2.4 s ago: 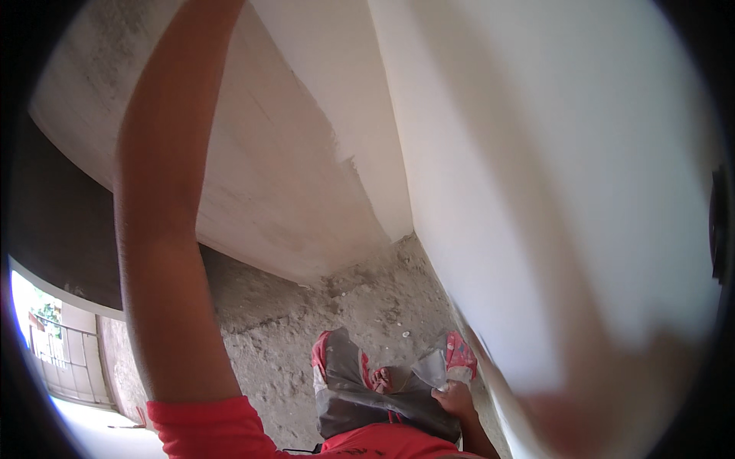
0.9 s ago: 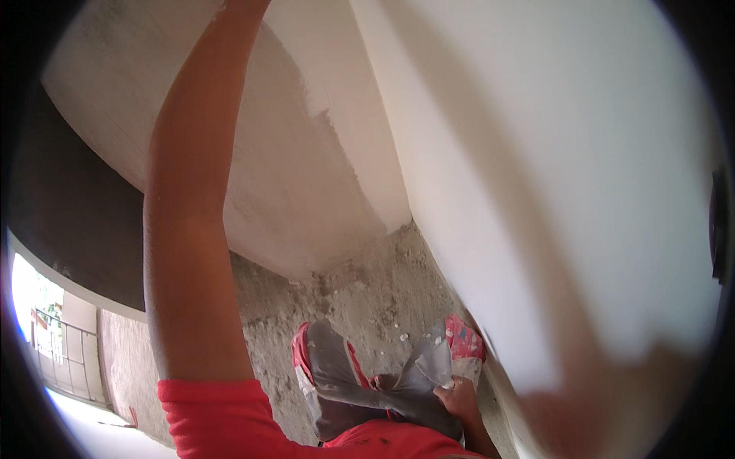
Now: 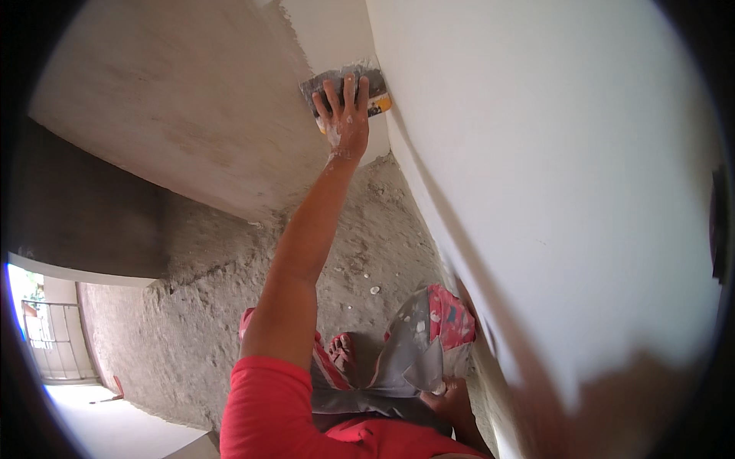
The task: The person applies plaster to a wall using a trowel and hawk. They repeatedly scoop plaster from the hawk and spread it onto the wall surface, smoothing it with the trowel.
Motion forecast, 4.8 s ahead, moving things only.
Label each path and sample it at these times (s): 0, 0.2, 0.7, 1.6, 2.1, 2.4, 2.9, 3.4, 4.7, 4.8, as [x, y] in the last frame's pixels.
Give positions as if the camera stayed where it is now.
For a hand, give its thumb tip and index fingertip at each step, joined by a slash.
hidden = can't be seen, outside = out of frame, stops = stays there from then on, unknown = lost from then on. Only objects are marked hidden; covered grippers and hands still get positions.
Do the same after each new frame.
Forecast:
wide plastering trowel with orange handle: [346, 94] [352, 122] [364, 209] [179, 237] [257, 200] [123, 255] hidden hidden [465, 296] [477, 298]
small metal putty knife: [430, 373] [431, 377] [429, 360] outside outside outside hidden hidden hidden hidden
left hand: [348, 109]/[363, 78] [355, 135]/[369, 108] [351, 230]/[352, 211] [162, 249]/[166, 252] [230, 151]/[281, 152] [97, 244]/[156, 226] unknown
right hand: [421, 393]/[427, 382] [422, 398]/[428, 386] [422, 395]/[425, 389] outside outside outside unknown

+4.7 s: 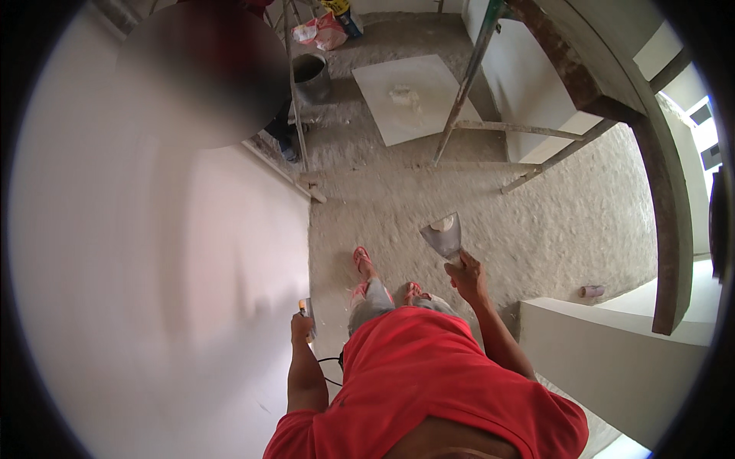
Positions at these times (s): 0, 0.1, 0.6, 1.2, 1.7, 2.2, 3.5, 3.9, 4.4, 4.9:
wide plastering trowel with orange handle: [307, 316] [303, 311] [313, 263] [342, 259] [333, 320] [317, 203] [337, 205] [362, 149] [387, 56] [424, 53]
small metal putty knife: [446, 240] [445, 238] [451, 238] [451, 243] [435, 379] [473, 212] [487, 156] [474, 153] [455, 108] [463, 89]
left hand: [308, 321]/[306, 319] [304, 313]/[302, 311] [313, 266]/[310, 265] [346, 266]/[342, 267] [336, 327]/[326, 312] [305, 226]/[298, 222] [333, 217]/[329, 216] [360, 154]/[357, 151] [388, 61]/[367, 59] [430, 67]/[427, 59]
right hand: [449, 266]/[450, 260] [447, 263]/[448, 257] [446, 261]/[447, 256] [450, 265]/[452, 256] [425, 388]/[428, 384] [454, 246]/[457, 248] [487, 183]/[489, 184] [479, 171]/[477, 171] [464, 131]/[462, 132] [475, 111]/[474, 105]

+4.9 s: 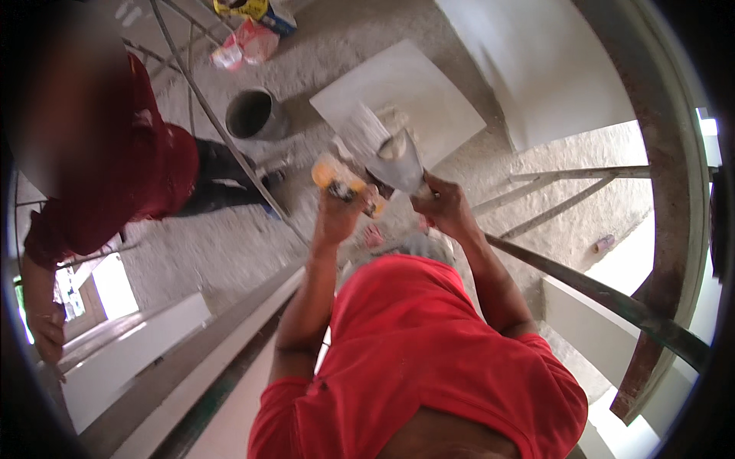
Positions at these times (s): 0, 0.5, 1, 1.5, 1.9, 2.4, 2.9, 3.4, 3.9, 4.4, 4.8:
wide plastering trowel with orange handle: [355, 164] [361, 177] [375, 207] [352, 193] [369, 182] [373, 174] [400, 156] [395, 184] [414, 167] [408, 164] [401, 176]
small metal putty knife: [401, 166] [401, 166] [413, 155] [414, 171] [412, 189] [413, 157] [411, 171] [432, 265] [421, 288] [430, 296] [431, 296]
left hand: [366, 190]/[360, 170] [372, 203]/[368, 195] [362, 212]/[360, 197] [338, 211]/[327, 185] [368, 204]/[369, 192] [368, 186]/[371, 169] [394, 163]/[395, 156] [398, 189]/[403, 181] [422, 172]/[422, 170] [413, 165]/[417, 159] [404, 176]/[407, 172]
right hand: [414, 202]/[414, 180] [417, 200]/[419, 175] [413, 195]/[424, 161] [433, 196]/[432, 173] [426, 217]/[428, 203] [417, 178]/[421, 171] [415, 185]/[418, 184] [425, 275]/[429, 278] [416, 298]/[420, 303] [424, 299]/[427, 301] [424, 306]/[429, 307]

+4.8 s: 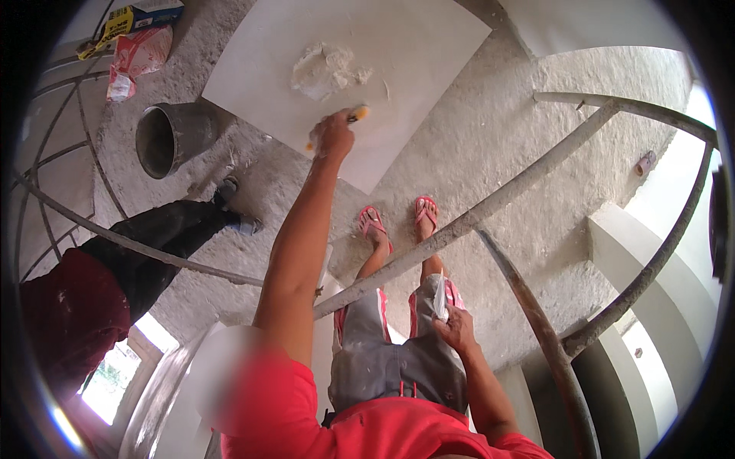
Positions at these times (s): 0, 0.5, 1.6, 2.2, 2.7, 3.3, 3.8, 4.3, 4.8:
wide plastering trowel with orange handle: [342, 123] [324, 148] [342, 126] [343, 96] [319, 122] [360, 122] [328, 140] [322, 112] [351, 130]
left hand: [346, 121]/[350, 110] [329, 151]/[334, 132] [342, 126]/[349, 114] [354, 97]/[352, 85] [333, 123]/[337, 110] [361, 118]/[367, 109] [338, 143]/[342, 124] [332, 113]/[337, 103] [363, 133]/[363, 114]
right hand: [434, 320]/[442, 315] [435, 321]/[438, 312] [446, 321]/[451, 315] [446, 326]/[451, 321] stops

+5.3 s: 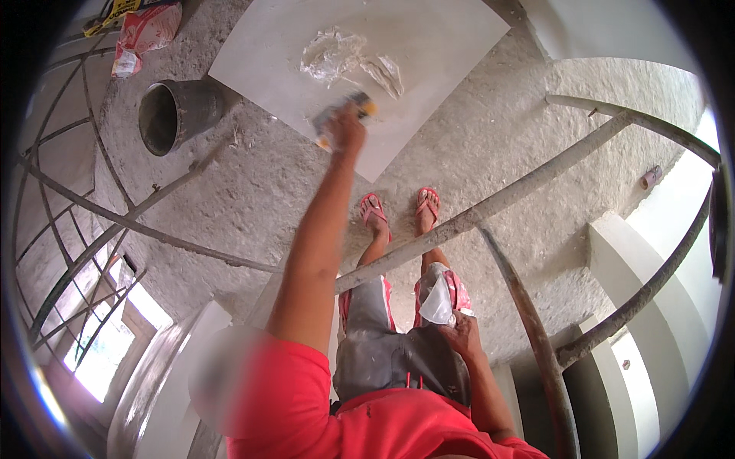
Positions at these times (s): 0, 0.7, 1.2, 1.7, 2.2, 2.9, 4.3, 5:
wide plastering trowel with orange handle: [343, 119] [377, 77] [345, 108] [303, 154] [273, 197] [343, 371] [410, 359] [410, 317]
small metal putty knife: [438, 304] [440, 307] [426, 254] [384, 134] [356, 146] [339, 332] [351, 263] [353, 242]
left hand: [355, 120]/[357, 107] [387, 78]/[389, 74] [338, 118]/[339, 111] [314, 179]/[309, 149] [276, 211]/[261, 187] [343, 386]/[332, 369] [425, 357]/[417, 358] [421, 312]/[417, 318]
right hand: [440, 329]/[442, 318] [439, 330]/[444, 323] [427, 278]/[433, 269] [397, 170]/[407, 162] [375, 192]/[399, 177] [372, 350]/[373, 339] [354, 250]/[346, 244] [356, 229]/[350, 224]

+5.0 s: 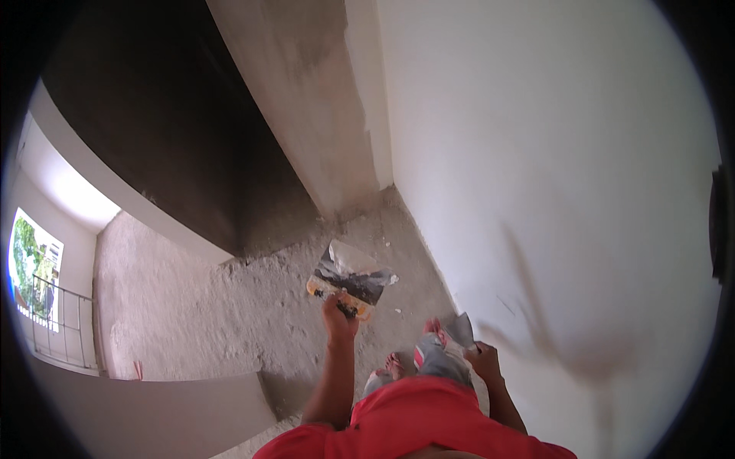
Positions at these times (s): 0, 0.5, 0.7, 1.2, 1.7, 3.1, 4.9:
wide plastering trowel with orange handle: [350, 280] [346, 288] [346, 290] [352, 283] [347, 302] hidden [433, 285]
small metal putty knife: [461, 332] [465, 305] [470, 305] [469, 342] [464, 401] outside [452, 404]
left hand: [339, 295]/[340, 281] [343, 304]/[337, 288] [346, 305]/[339, 290] [351, 302]/[343, 279] [348, 331]/[328, 289] unknown
right hand: [464, 352]/[473, 351] [473, 326]/[483, 321] [479, 327]/[488, 322] [470, 364]/[482, 361] [464, 420]/[478, 402] outside [457, 413]/[463, 401]

